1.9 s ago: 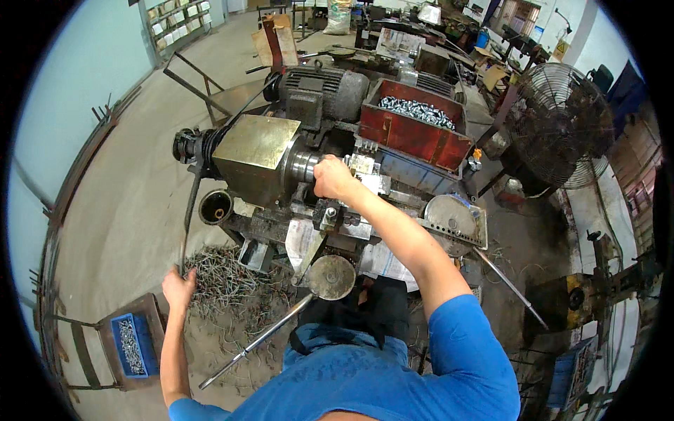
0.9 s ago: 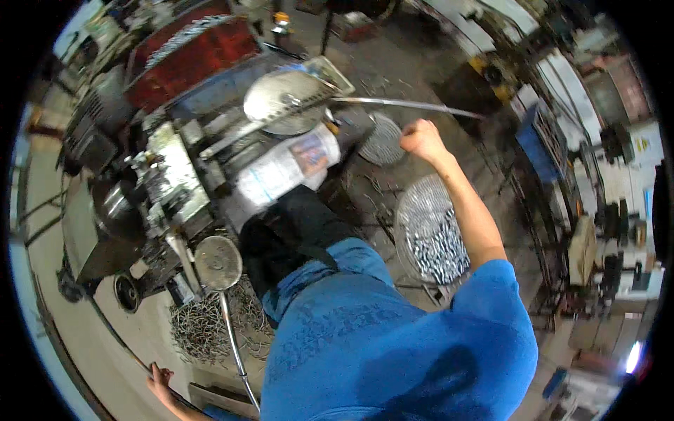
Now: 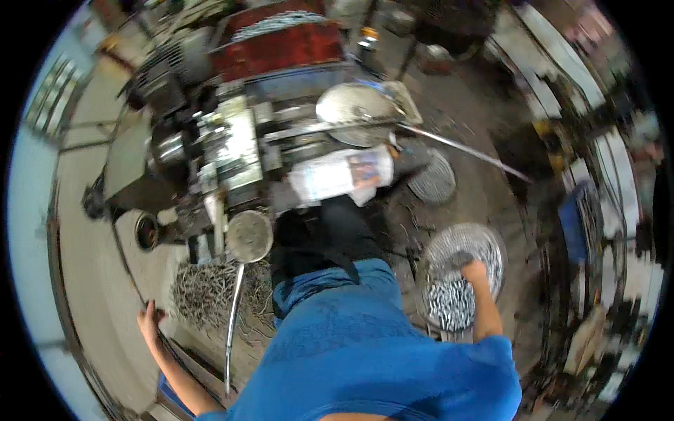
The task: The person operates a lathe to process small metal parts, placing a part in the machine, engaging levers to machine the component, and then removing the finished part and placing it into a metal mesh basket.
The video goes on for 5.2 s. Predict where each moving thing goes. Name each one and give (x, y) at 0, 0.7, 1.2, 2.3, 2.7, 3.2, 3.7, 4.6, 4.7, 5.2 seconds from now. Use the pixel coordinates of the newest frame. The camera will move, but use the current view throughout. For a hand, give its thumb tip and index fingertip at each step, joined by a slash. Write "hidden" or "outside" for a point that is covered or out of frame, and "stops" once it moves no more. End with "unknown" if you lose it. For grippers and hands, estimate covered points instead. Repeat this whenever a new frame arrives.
long bent steel clamping lever: (132, 279) (133, 323) (133, 323) (149, 298) (124, 302) stops
steel feed lever with disc and perforated link: (469, 151) (469, 151) (469, 151) (469, 151) (469, 151) (469, 151) (467, 150) (412, 205) (424, 190) (472, 154)
small metal part: (463, 263) (241, 228) (230, 225) (201, 139) (201, 140) (190, 144) stops
left hand: (150, 300)/(152, 301) (235, 231)/(256, 236) (227, 225)/(239, 239) (168, 315)/(162, 320) (132, 330)/(129, 329) (192, 266)/(185, 266) (192, 275)/(187, 272) (199, 305)/(199, 299) (197, 302)/(199, 299) (202, 253)/(195, 255)
right hand: (464, 269)/(470, 267) (279, 250)/(251, 236) (261, 245)/(236, 235) (213, 148)/(209, 143) (211, 150)/(209, 145) (299, 147)/(283, 130) (470, 162)/(473, 149) (416, 240)/(426, 228) (438, 225)/(447, 212) (433, 194)/(437, 172)

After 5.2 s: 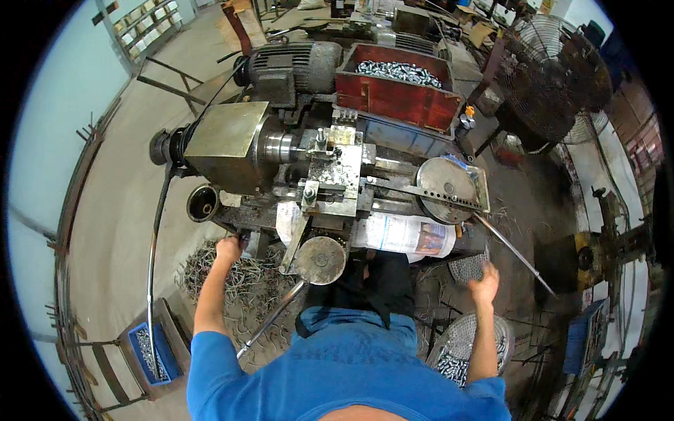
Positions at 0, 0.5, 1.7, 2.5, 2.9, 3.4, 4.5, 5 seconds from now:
long bent steel clamping lever: (154, 247) (154, 247) (176, 239) (164, 221) (166, 230) (165, 276) stops
small metal part: (296, 148) (296, 148) (330, 107) hidden hidden hidden hidden hidden
small metal part: hidden hidden hidden (484, 354) (475, 347) (453, 269) (323, 239) (343, 248)
left hand: (244, 244)/(235, 243) (250, 250)/(240, 245) (189, 267)/(183, 270) (170, 249)/(173, 248) (172, 256)/(174, 258) (241, 244)/(234, 228) (319, 240)/(314, 246) (339, 249)/(333, 251)
right hand: (476, 281)/(486, 263) (447, 225)/(447, 203) (334, 129)/(340, 121) (484, 352)/(485, 353) (473, 348)/(477, 348) (447, 295)/(450, 277) (349, 276)/(324, 252) (360, 286)/(341, 264)

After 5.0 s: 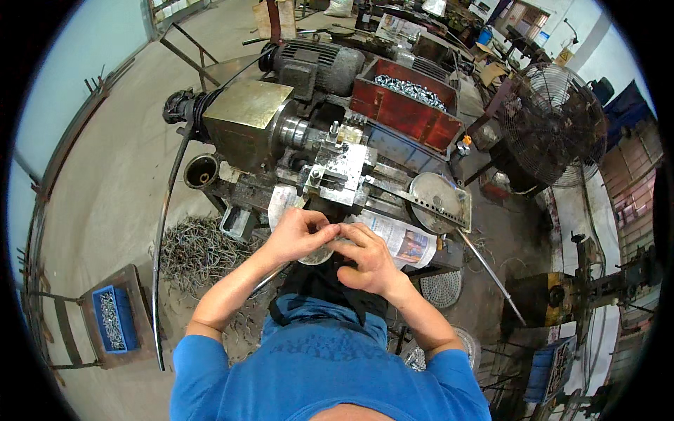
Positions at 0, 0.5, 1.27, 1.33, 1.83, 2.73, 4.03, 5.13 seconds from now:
long bent steel clamping lever: (160, 228) (160, 228) (160, 228) (160, 228) (162, 215) (131, 199) (144, 200) (144, 200)
steel feed lever with disc and perforated link: (493, 277) (493, 277) (493, 277) (493, 277) (493, 277) (493, 277) (431, 294) (495, 274)
small metal part: (338, 228) (336, 221) (403, 179) (394, 173) (314, 137) (312, 138) (306, 139) (306, 139)
left hand: (335, 228)/(327, 231) (333, 221)/(324, 226) (166, 209)/(170, 198) (151, 220)/(150, 207) (170, 247)/(161, 236) (120, 224)/(118, 216) (189, 266)/(188, 264) (239, 223)/(230, 231)
right hand: (348, 267)/(334, 242) (339, 255)/(326, 232) (399, 195)/(397, 183) (394, 192)/(392, 180) (317, 151)/(320, 146) (320, 157)/(314, 145) (419, 324)/(432, 320) (430, 299)/(436, 288)

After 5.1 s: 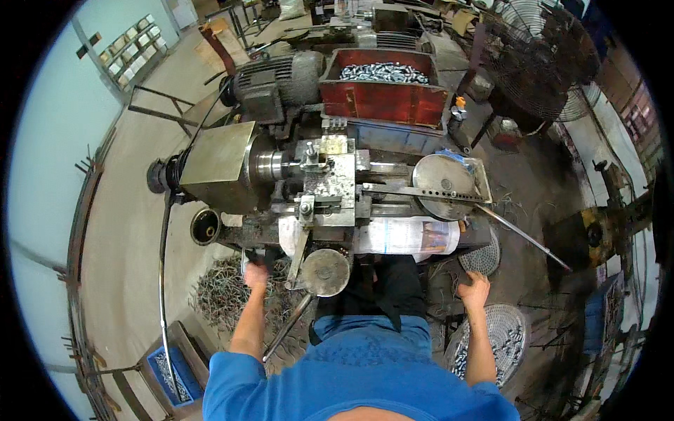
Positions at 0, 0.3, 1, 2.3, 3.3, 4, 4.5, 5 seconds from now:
long bent steel clamping lever: (162, 268) (162, 268) (184, 274) (167, 246) hidden (176, 298) (176, 298) (185, 291)
small metal part: hidden hidden hidden (484, 354) (344, 245) (316, 250) (294, 160) (295, 160)
left hand: (260, 259)/(253, 269) (255, 268)/(244, 265) (203, 302)/(189, 302) (184, 276)/(187, 276) (341, 244)/(335, 250) (318, 253)/(319, 257) (173, 285)/(168, 273) (202, 317)/(194, 315)
right hand: (466, 283)/(471, 271) (459, 230)/(460, 212) (296, 182)/(295, 176) (483, 356)/(484, 357) (349, 290)/(348, 277) (341, 277)/(317, 262) (308, 176)/(305, 167) (305, 175)/(300, 167)

